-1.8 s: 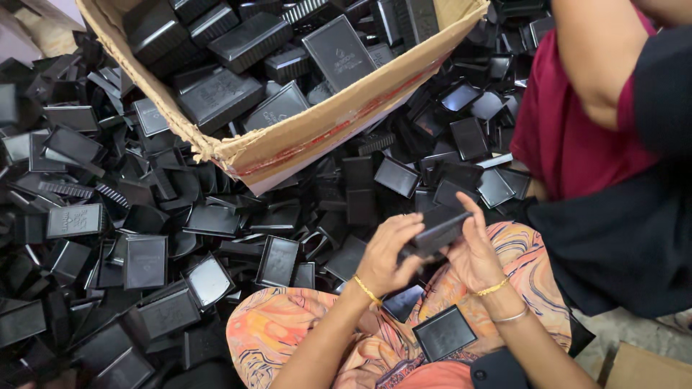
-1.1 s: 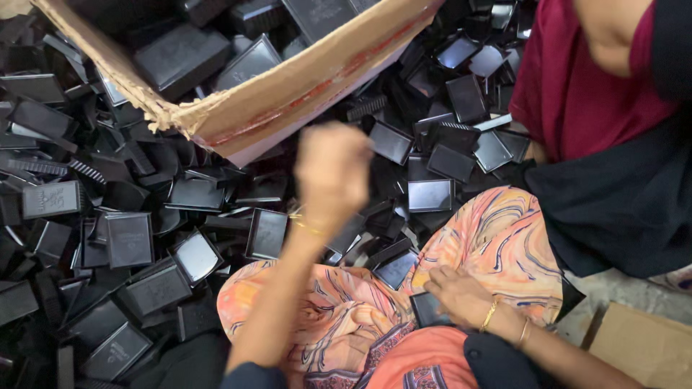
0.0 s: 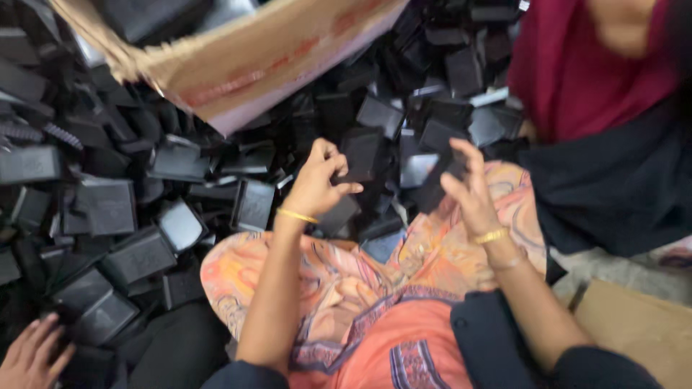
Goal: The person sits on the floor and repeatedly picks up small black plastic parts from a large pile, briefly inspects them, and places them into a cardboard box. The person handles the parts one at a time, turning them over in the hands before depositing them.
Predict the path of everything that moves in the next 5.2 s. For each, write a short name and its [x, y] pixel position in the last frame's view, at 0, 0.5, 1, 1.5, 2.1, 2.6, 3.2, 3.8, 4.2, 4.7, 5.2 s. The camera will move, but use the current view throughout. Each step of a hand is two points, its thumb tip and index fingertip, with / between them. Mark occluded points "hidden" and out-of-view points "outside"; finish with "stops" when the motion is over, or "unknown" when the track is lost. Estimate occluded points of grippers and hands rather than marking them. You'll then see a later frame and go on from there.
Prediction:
black ribbed plastic case half: [440, 182] [396, 168] [430, 141] [441, 157] [417, 185] [412, 177] [398, 172] [329, 33] hidden hidden hidden
black plastic case half: [358, 157] [382, 180] [296, 125] [313, 132] hidden hidden hidden hidden hidden hidden hidden
black plastic case half: hidden hidden [357, 182] [363, 181] [411, 202] [411, 187] [408, 179] [381, 56] hidden hidden hidden
black plastic case: hidden hidden hidden hidden hidden hidden hidden [421, 173] [420, 174] [400, 177] [417, 163]
left hand: [361, 194]/[343, 178] [393, 186]/[383, 151] [324, 141]/[295, 115] [375, 188]/[372, 178] [413, 182]/[405, 176] [418, 198]/[416, 169] [424, 207]/[408, 156] [343, 117]/[348, 84] [340, 166]/[336, 153] [389, 202]/[384, 168] [392, 191]/[381, 153]
right hand: [442, 181]/[451, 144] [404, 171]/[408, 145] [458, 136]/[471, 111] [460, 149]/[469, 126] [454, 167]/[436, 162] [462, 164]/[436, 155] [444, 169]/[431, 148] [414, 174]/[410, 142] [434, 196]/[422, 161] [417, 200]/[422, 140] [431, 162]/[434, 122]

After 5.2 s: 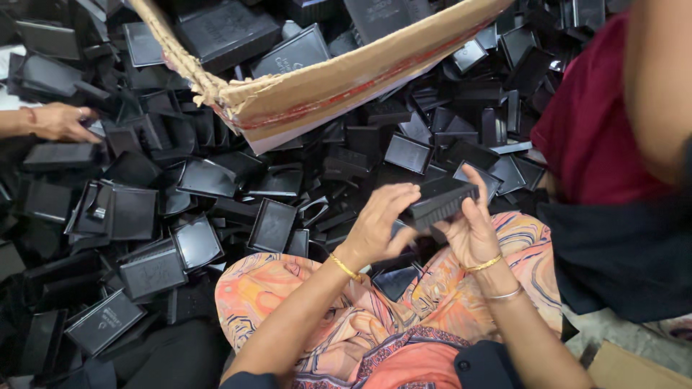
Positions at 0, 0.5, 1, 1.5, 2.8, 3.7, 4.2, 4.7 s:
black plastic case: [438, 203] [426, 215] [430, 191] [224, 18] hidden hidden hidden hidden
black plastic case: hidden hidden hidden hidden hidden [415, 147] [389, 51] hidden
left hand: [419, 232]/[414, 194] [415, 232]/[398, 208] [412, 200]/[392, 180] [369, 239]/[371, 208] [355, 175]/[337, 152] [400, 188]/[388, 150] [346, 101]/[349, 53] [368, 177]/[364, 147]
right hand: [458, 208]/[462, 168] [441, 219]/[445, 204] [440, 212]/[450, 182] [464, 210]/[466, 186] [385, 162]/[379, 126] [438, 134]/[428, 118] [424, 150]/[439, 116] [380, 209]/[393, 175]

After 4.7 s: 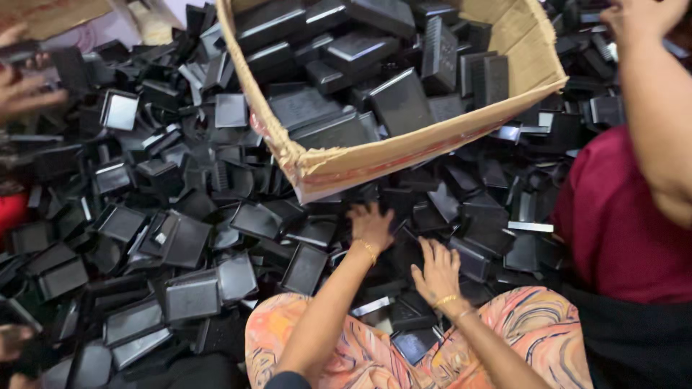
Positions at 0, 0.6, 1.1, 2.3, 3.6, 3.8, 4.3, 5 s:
black plastic case: [411, 251] [411, 246] [434, 251] hidden hidden hidden hidden hidden
black plastic case: hidden hidden hidden [400, 243] [418, 260] [423, 264] [279, 56] [279, 56]
left hand: [396, 237]/[394, 209] [400, 229]/[381, 209] [432, 279]/[429, 244] [379, 216]/[365, 199] [400, 286]/[405, 254] [391, 277]/[398, 251] [379, 172]/[386, 157] [406, 243]/[401, 210]
right hand: [405, 269]/[420, 238] [416, 273]/[421, 234] [448, 274]/[471, 214] [419, 262]/[399, 235] [431, 270]/[444, 224] [434, 267]/[434, 240] [420, 276]/[407, 254] [451, 254]/[460, 220]

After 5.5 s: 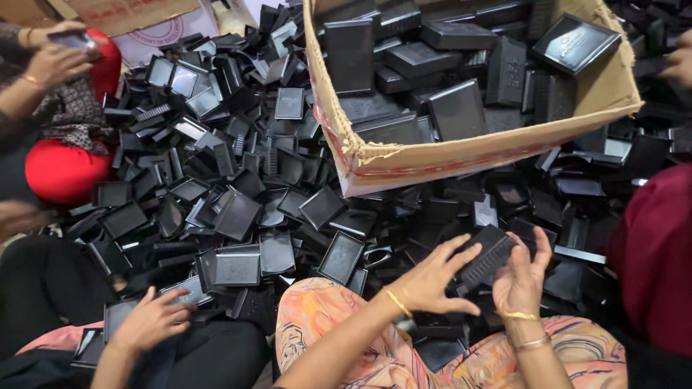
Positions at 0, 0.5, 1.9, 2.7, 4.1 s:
black plastic case: [483, 257] [489, 234] [420, 15] stops
black plastic case: hidden hidden [511, 282] [496, 280] [521, 268]
left hand: [470, 299]/[473, 246] [447, 246]/[469, 216] [445, 278]/[462, 239] [494, 293]/[496, 254] [487, 275]/[506, 246]
right hand: [514, 251]/[532, 227] [482, 265]/[495, 236] [516, 291]/[541, 259] [511, 295]/[522, 254] [524, 279]/[536, 253]

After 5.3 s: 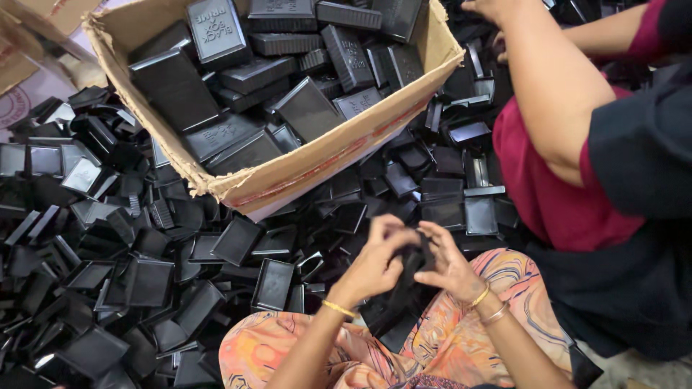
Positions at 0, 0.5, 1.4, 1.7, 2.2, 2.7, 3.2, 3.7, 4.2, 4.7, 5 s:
black plastic case: [414, 255] [408, 249] [415, 246] [350, 117] [259, 89] [259, 89] [259, 89] [259, 89] [259, 89] [259, 89] hidden
black plastic case: hidden hidden hidden hidden [432, 212] [420, 213] [396, 241] [398, 245] [411, 235] [266, 119] [266, 119]
left hand: [401, 261]/[409, 239] [413, 280]/[410, 247] [395, 264]/[390, 240] [317, 164]/[316, 140] [405, 223]/[394, 201] [355, 241]/[358, 213] [401, 268]/[377, 200] [408, 279]/[391, 202] [387, 256]/[389, 226] [364, 159]/[369, 142] [390, 213]/[396, 201]
right hand: [416, 279]/[421, 223] [423, 282]/[425, 221] [432, 249]/[435, 225] [428, 231]/[441, 202] [434, 236]/[439, 219] [421, 239]/[425, 227] [407, 271]/[419, 212] [410, 267]/[421, 220] [433, 238]/[434, 209] [418, 230]/[440, 211] [427, 241]/[438, 218]

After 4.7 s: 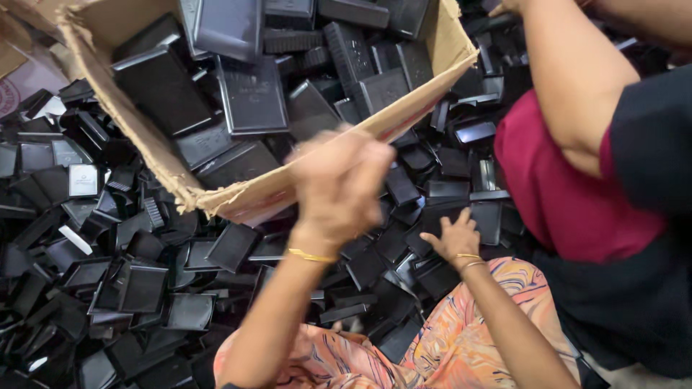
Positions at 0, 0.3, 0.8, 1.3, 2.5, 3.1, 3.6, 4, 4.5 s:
black plastic case: hidden [446, 193] [444, 197] [426, 273] [195, 76] stops
black plastic case half: hidden hidden hidden hidden [426, 237] [428, 243] [427, 244] [404, 257] [405, 263]
black plastic case half: hidden hidden hidden hidden hidden hidden [280, 278] [371, 250] [396, 270]
left hand: [367, 168]/[372, 151] [392, 215]/[399, 204] [433, 288]/[421, 272] [415, 297]/[416, 246] [309, 180]/[301, 164] [346, 224]/[342, 220] [294, 293]/[269, 256] [379, 268]/[348, 250] [408, 311]/[389, 256]
right hand: [421, 233]/[444, 214] [430, 244]/[442, 221] [447, 224]/[469, 194] [437, 295]/[451, 227] [438, 277]/[430, 247] [422, 263]/[429, 241] [459, 225]/[431, 212] [422, 257]/[413, 223] [419, 278]/[423, 224]

